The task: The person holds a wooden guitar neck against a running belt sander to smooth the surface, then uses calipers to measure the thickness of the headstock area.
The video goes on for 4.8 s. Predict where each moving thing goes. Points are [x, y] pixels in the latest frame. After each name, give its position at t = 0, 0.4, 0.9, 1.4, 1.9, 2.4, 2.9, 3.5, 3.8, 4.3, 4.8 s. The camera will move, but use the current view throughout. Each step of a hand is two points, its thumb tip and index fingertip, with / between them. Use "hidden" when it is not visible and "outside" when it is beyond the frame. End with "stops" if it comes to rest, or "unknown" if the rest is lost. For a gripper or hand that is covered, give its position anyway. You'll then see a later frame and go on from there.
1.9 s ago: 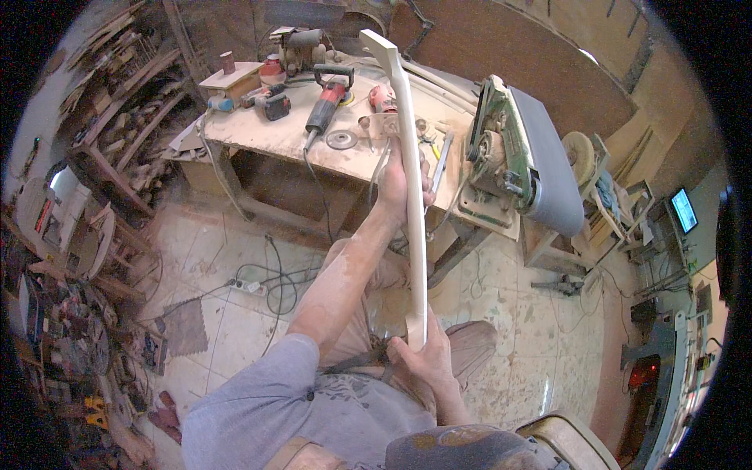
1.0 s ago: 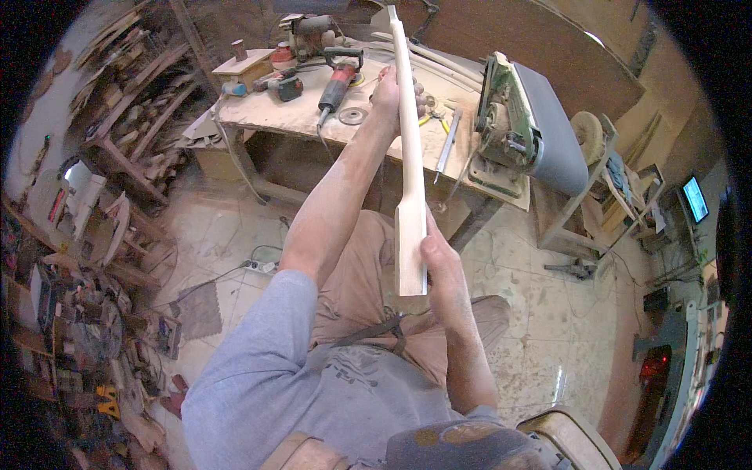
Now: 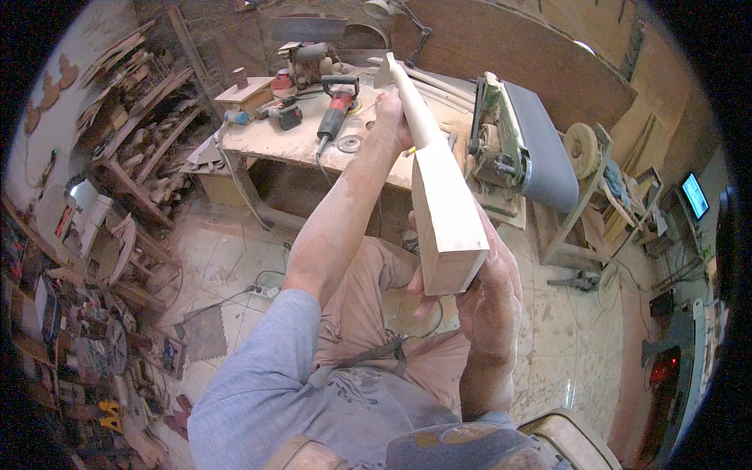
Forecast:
wooden guitar neck: [421, 123] [355, 194] [308, 195] [300, 222] [315, 243] [307, 259] [304, 304] [279, 288] [277, 291] [305, 297] [304, 301]
steel vernier calipers: [441, 157] [441, 157] [447, 151] [433, 120] [391, 194] [360, 220] [344, 235] [396, 177] [401, 230] [353, 228] [362, 239]
left hand: [403, 84]/[417, 95] [376, 145]/[365, 151] [320, 225]/[311, 210] [303, 256]/[299, 244] [319, 278]/[314, 262] [320, 281]/[314, 276] [318, 286]/[316, 273] [303, 290]/[299, 282] [299, 298]/[297, 286] [327, 270]/[330, 269] [322, 276]/[321, 271]
right hand: [491, 236]/[453, 192] [427, 237]/[428, 226] [446, 179]/[453, 159] [433, 173]/[446, 165] [387, 187]/[394, 184] [340, 233]/[356, 228] [336, 264]/[360, 253] [398, 196]/[393, 196] [387, 232]/[399, 233] [346, 253]/[354, 235] [345, 268]/[356, 258]

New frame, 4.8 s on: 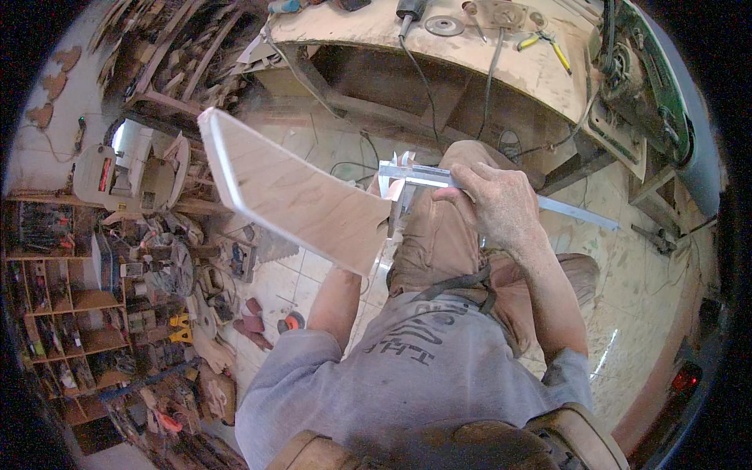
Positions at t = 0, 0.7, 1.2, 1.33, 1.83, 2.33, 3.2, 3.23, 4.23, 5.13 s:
wooden guitar neck: [385, 211] [394, 214] [395, 215] [389, 220] [392, 216] [392, 214] [390, 211] [396, 204] [451, 189] [389, 227]
steel vernier calipers: [496, 190] [496, 192] [496, 198] [493, 202] [500, 203] [500, 202] [503, 206] [505, 203] [496, 185] [484, 203]
left hand: [408, 183]/[406, 176] [378, 167]/[392, 165] [388, 174]/[407, 164] [404, 183]/[407, 178] [399, 185]/[414, 172] [401, 189]/[406, 176] [378, 181]/[389, 171] [383, 184]/[393, 171] [426, 221]/[433, 200] [390, 202]/[403, 193]
right hand: [446, 193]/[461, 181] [449, 199]/[464, 184] [451, 206]/[463, 187] [449, 210]/[464, 189] [452, 215]/[472, 197] [451, 214]/[474, 197] [455, 214]/[476, 200] [461, 208]/[478, 196] [492, 188]/[496, 188] [442, 217]/[460, 198]

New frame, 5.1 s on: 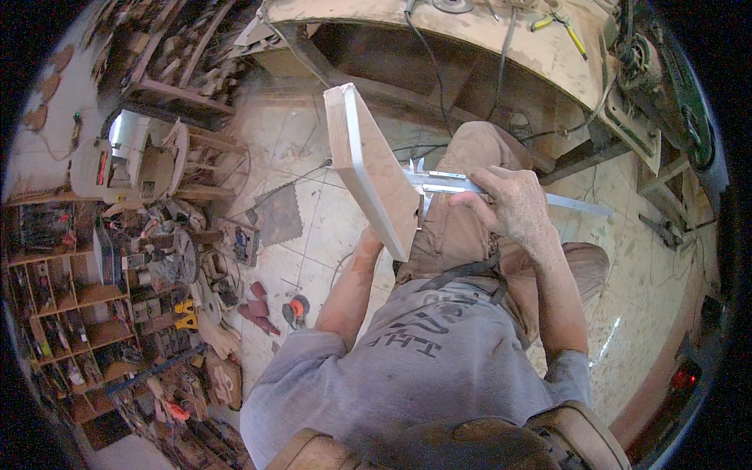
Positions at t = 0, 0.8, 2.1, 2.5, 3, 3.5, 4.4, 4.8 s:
wooden guitar neck: [397, 209] [404, 198] [631, 64] hidden hidden hidden hidden hidden
steel vernier calipers: [503, 190] [500, 180] [576, 91] stops
left hand: [399, 183]/[412, 174] [417, 210]/[416, 185] [488, 23]/outside [601, 21]/outside [599, 12]/[617, 7] [664, 65]/[656, 56] unknown
right hand: [456, 202]/[475, 183] [471, 178]/[486, 169] unknown

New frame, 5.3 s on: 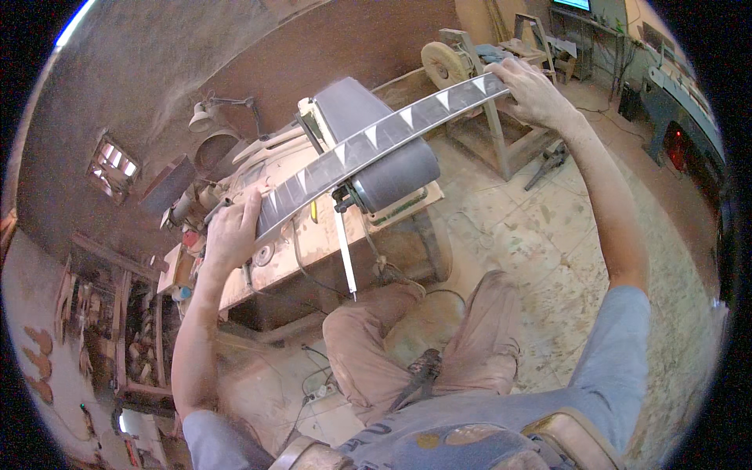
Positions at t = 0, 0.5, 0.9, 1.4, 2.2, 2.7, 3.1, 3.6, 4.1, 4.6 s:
wooden guitar neck: [382, 136] [359, 152] [350, 174] [322, 179] [310, 183] [330, 181] [409, 124] [436, 114] [433, 114] [460, 110]
left hand: [256, 203]/[255, 204] [229, 224]/[231, 217] [225, 249]/[233, 251] [213, 254]/[210, 243] [191, 236]/[194, 240] [227, 240]/[237, 252] [296, 187]/[297, 168] [330, 165]/[327, 156] [335, 168]/[325, 156] [317, 161]/[321, 144]
right hand: [512, 98]/[495, 72] [486, 103]/[470, 82] [486, 129]/[466, 118] [461, 123]/[439, 108] [440, 108]/[427, 91] [504, 121]/[479, 123] [536, 82]/[512, 58] [558, 83]/[539, 63] [561, 84]/[540, 62] [550, 75]/[535, 59]

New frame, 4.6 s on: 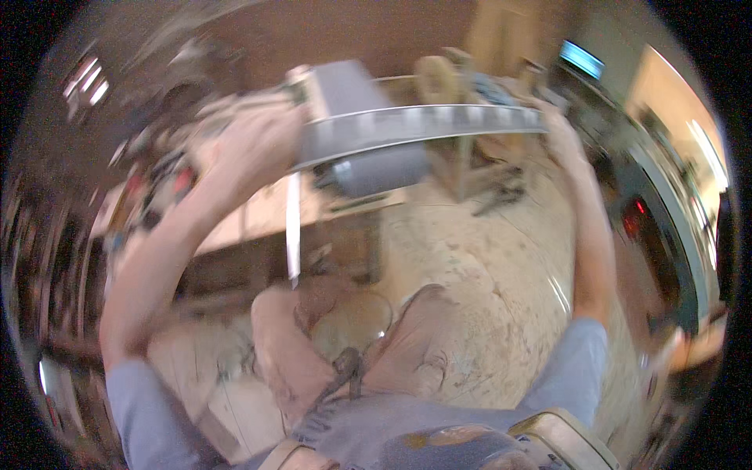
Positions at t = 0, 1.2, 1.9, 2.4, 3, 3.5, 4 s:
wooden guitar neck: [429, 122] [361, 137] [300, 147] [288, 159] [263, 155] [373, 152] [367, 91]
left hand: [271, 138]/[279, 121] [215, 161]/[220, 153] [165, 179]/[166, 186] [152, 210]/[155, 229] [131, 199]/[132, 188] [267, 314]/[272, 284] [389, 289]/[390, 261]
right hand: [523, 113]/[513, 95] [502, 149]/[487, 129] [456, 139]/[447, 119] [456, 155]/[436, 147] [418, 128]/[409, 107] [505, 73]/[489, 36] [394, 216]/[393, 181]

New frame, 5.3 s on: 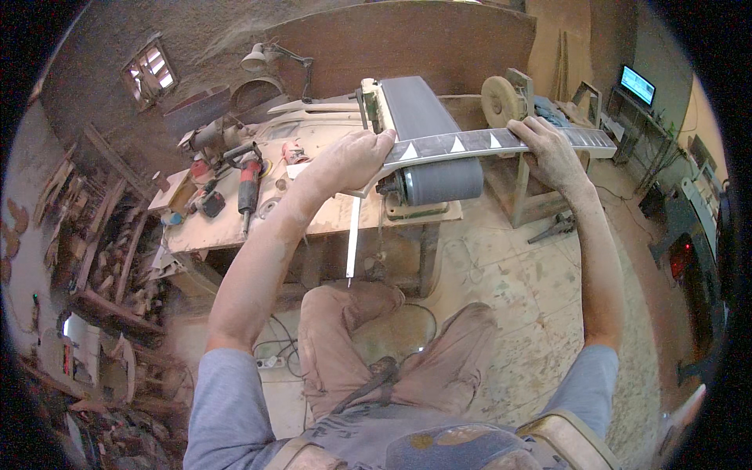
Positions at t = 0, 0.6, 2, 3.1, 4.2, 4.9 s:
wooden guitar neck: [470, 145] [470, 139] [446, 139] [388, 151] [370, 163] [358, 152]
left hand: [382, 149]/[384, 139] [394, 132]/[377, 140] [319, 144]/[322, 131] [258, 166]/[261, 161] [244, 179]/[247, 193] [224, 175]/[227, 157]
right hand: [529, 145]/[513, 124] [532, 136]/[521, 117] [569, 151]/[568, 123] [534, 157]/[524, 123] [524, 172]/[515, 151] [508, 137]/[506, 117]

